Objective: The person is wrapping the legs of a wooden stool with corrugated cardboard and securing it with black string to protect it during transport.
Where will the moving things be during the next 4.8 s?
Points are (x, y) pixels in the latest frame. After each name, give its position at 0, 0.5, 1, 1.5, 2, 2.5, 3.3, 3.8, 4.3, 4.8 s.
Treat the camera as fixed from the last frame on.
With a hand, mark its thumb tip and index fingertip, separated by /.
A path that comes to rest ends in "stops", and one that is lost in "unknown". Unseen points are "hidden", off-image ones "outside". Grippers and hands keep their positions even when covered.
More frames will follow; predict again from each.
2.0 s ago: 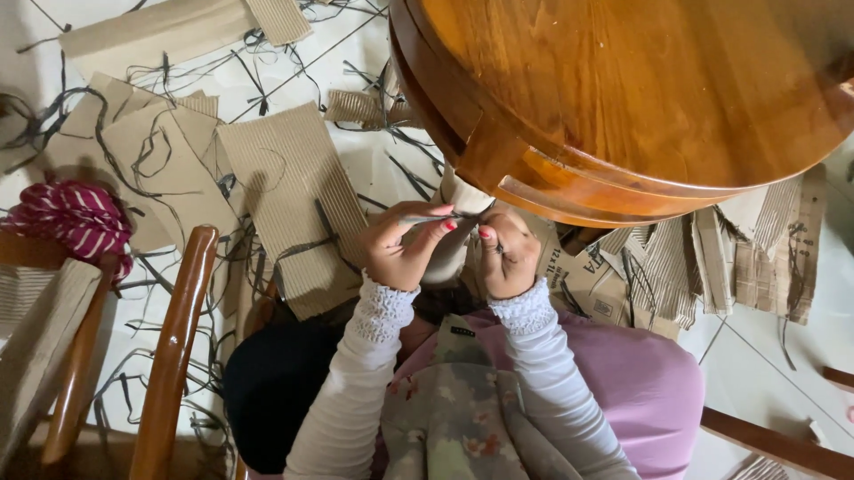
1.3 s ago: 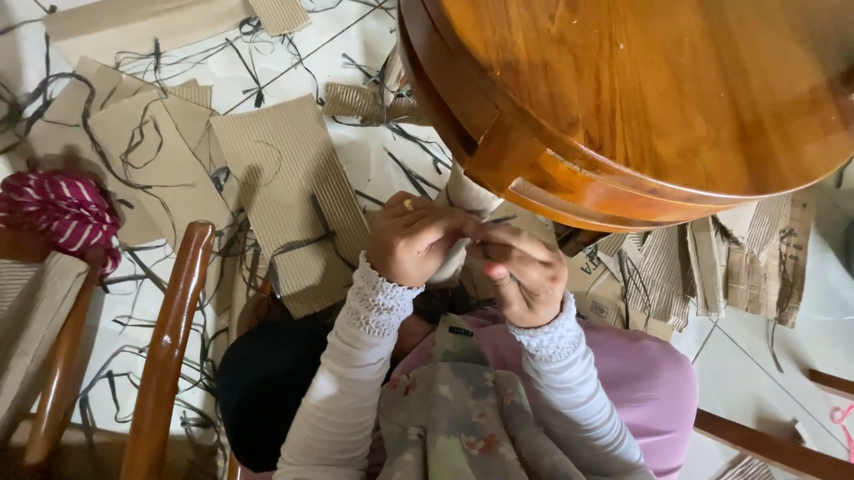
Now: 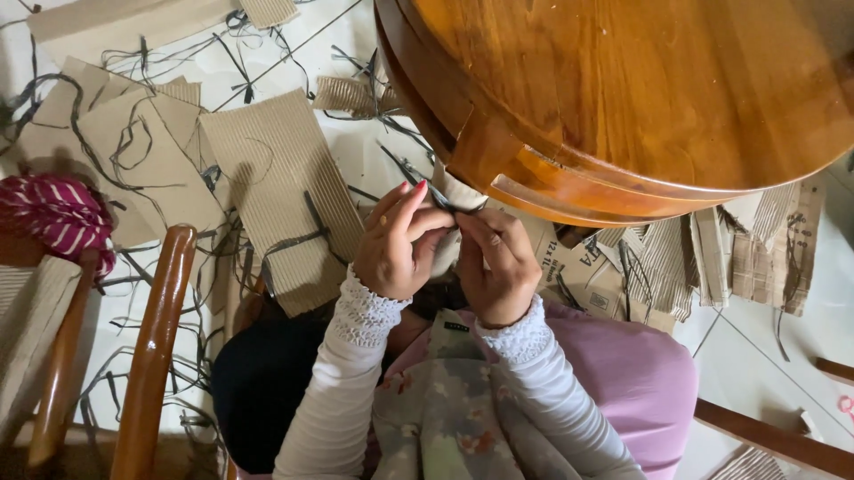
black string: hidden hidden hidden hidden hidden (436, 291) (425, 284) (423, 310) (435, 311) (435, 319)
left hand: (444, 222)/(428, 184) (441, 223)/(424, 195) (450, 226)/(425, 200) (445, 231)/(432, 233) (424, 209)/(410, 224) (392, 290)/(394, 270) (406, 272)/(405, 269) (426, 281)/(422, 296) (422, 278)/(424, 280) (429, 287)/(428, 274)
right hand: (471, 220)/(461, 217) (467, 222)/(458, 223) (455, 228)/(460, 231) (447, 231)/(459, 223) (476, 214)/(482, 216) (494, 282)/(495, 276) (450, 278)/(448, 276) (526, 270)/(518, 283) (501, 276)/(495, 257) (457, 284)/(466, 280)

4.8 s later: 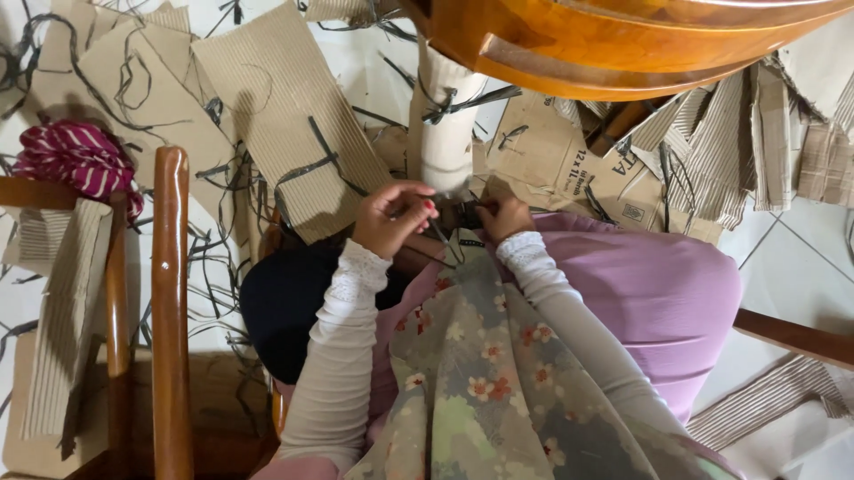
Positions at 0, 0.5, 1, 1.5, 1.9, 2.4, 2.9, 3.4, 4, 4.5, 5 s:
black string: (442, 236) (456, 235) (460, 236) (467, 232) (479, 235) (486, 230) (419, 174) (413, 157) (405, 153) stops
black-handled scissors: (470, 203) (484, 192) (485, 182) (503, 164) (514, 184) (501, 207) (561, 191) (459, 281) (454, 268) (452, 274) (449, 283)
left hand: (434, 203)/(432, 190) (459, 202)/(468, 175) (458, 209)/(456, 173) (456, 210)/(462, 195) (478, 225)/(478, 200) (495, 235)/(484, 218) (394, 186)/(396, 173) (392, 183)/(390, 176) (377, 175)/(383, 168) (377, 174)/(381, 169) (379, 179)/(381, 175)
right hand: (475, 207)/(484, 202) (504, 205)/(517, 207) (500, 212)/(514, 211) (529, 189)/(531, 178) (544, 198)/(548, 192) (503, 229)/(529, 202) (528, 225)/(558, 209) (464, 295)/(465, 315) (464, 277)/(450, 307) (443, 287)/(457, 302) (439, 300)/(453, 310)

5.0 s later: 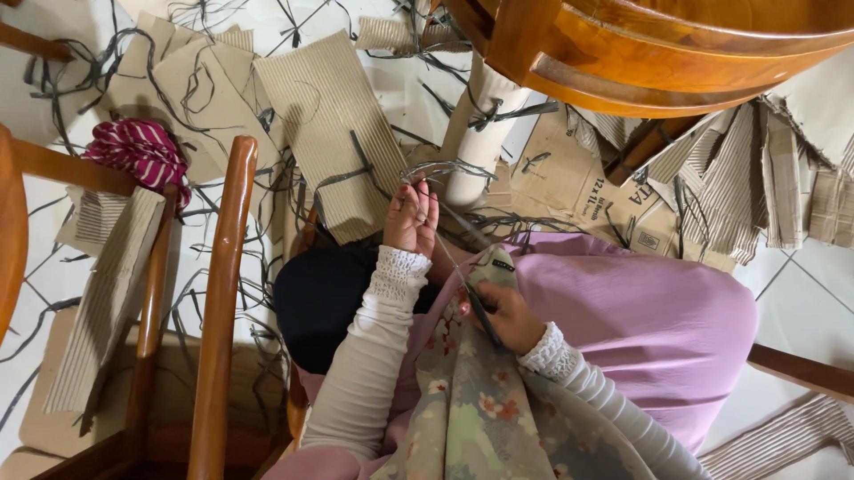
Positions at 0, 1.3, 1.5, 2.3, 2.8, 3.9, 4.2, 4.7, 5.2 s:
black string: (431, 168) (395, 195) (402, 174) (411, 196) (411, 198) (419, 196) (421, 198) (409, 190) (416, 217)
black-handled scissors: (468, 287) (459, 285) (460, 285) (462, 272) (466, 273) (473, 257) (483, 248) (472, 266) (468, 257)
left hand: (407, 190)/(410, 187) (384, 192)/(380, 194) (392, 186)/(388, 181) (422, 197)/(417, 194) (426, 195)/(420, 194) (435, 195)/(429, 198) (439, 199)/(434, 198) (418, 187)/(418, 173) (452, 198)/(447, 194)
right hand: (458, 302)/(471, 313) (453, 307)/(474, 307) (454, 307)/(475, 307) (454, 279)/(461, 305) (461, 284)/(462, 305) (476, 268)/(477, 297) (480, 256)/(489, 291) (467, 293)/(483, 291) (456, 272)/(465, 281)

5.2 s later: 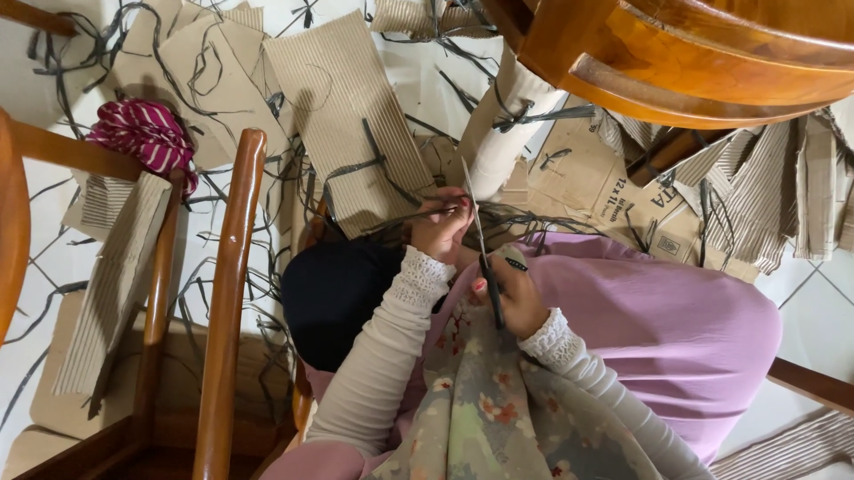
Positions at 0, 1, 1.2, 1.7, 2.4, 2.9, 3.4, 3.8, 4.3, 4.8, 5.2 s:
black string: (430, 211) (427, 209) (427, 209) (431, 211) (427, 210) (425, 210) (423, 209) (425, 209) (424, 207) (436, 212) (492, 235)
black-handled scissors: (483, 257) (488, 252) (489, 253) (493, 254) (490, 253) (490, 251) (492, 257) (490, 256) (500, 252) (553, 249) (552, 238)
left hand: (468, 193)/(463, 188) (466, 196)/(460, 190) (466, 197)/(461, 190) (476, 202)/(470, 194) (476, 198)/(472, 192) (466, 197)/(461, 193) (469, 196)/(463, 191) (463, 198)/(458, 192) (457, 196)/(455, 192) (483, 227)/(473, 200) (512, 262)/(514, 245)
right hand: (471, 272)/(479, 281) (487, 264)/(489, 284) (487, 269)/(492, 296) (492, 269)/(497, 291) (494, 270)/(481, 294) (494, 261)/(497, 308) (494, 276)/(493, 296) (486, 275)/(495, 304) (496, 265)/(499, 299) (567, 277)/(574, 268) (512, 269)/(522, 215)

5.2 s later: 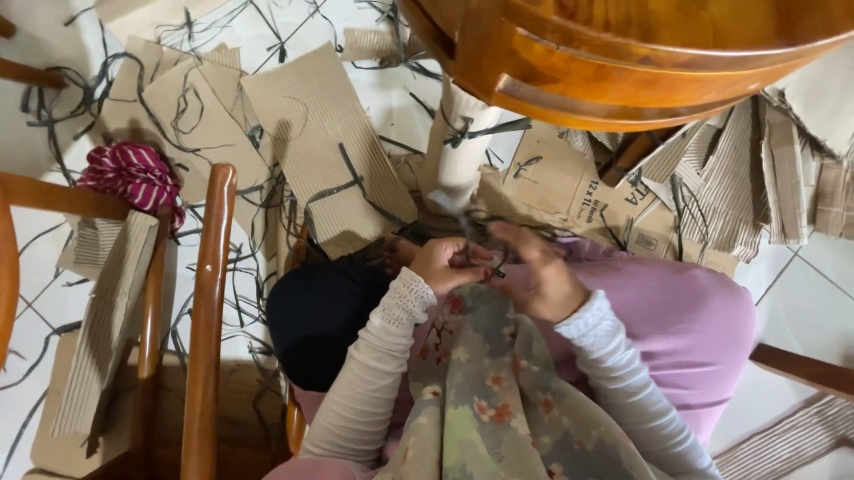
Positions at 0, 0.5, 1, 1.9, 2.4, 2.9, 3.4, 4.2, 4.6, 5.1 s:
black string: (467, 247) (476, 244) (522, 258) (434, 158) (416, 156) (449, 227) (458, 222) (454, 218) (452, 212) (457, 201)
left hand: (488, 272)/(490, 255) (472, 233)/(468, 236) (401, 199)/(403, 200) (408, 151)/(386, 139) (381, 162)/(390, 142) (427, 213)/(420, 216) (452, 225)/(466, 220) (449, 226)/(454, 222) (449, 206)/(446, 199) (451, 208)/(447, 200)
right hand: (490, 278)/(493, 225) (491, 255)/(486, 245) (579, 222)/(573, 222) (490, 159)/(503, 175) (494, 173)/(490, 182) (486, 216)/(483, 208) (450, 247)/(450, 243) (463, 218)/(453, 217) (469, 220)/(451, 220) (466, 229)/(456, 222)

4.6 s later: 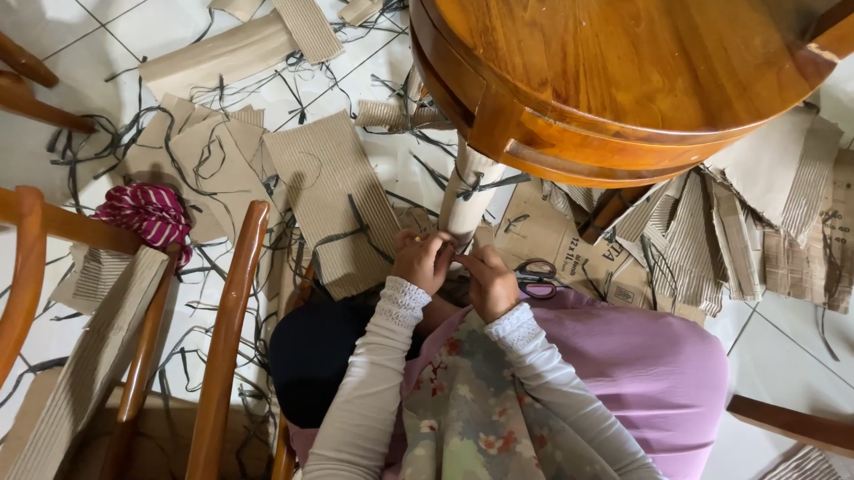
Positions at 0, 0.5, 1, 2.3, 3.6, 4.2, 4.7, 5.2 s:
black string: hidden hidden hidden hidden (432, 236) (453, 237) (455, 236) (467, 235)
left hand: (455, 247)/(452, 240) (453, 250)/(450, 244) (438, 243)/(431, 242) (449, 270)/(451, 269) (375, 203)/(389, 212) (438, 229)/(437, 231) (444, 229)/(443, 228) (458, 232)/(451, 231)
right hand: (472, 260)/(456, 259) (466, 271)/(457, 263) (464, 270)/(446, 259) (466, 266)/(454, 266) (474, 240)/(480, 244) (466, 233)/(476, 235) (469, 238)/(477, 239) (481, 240)/(486, 244)

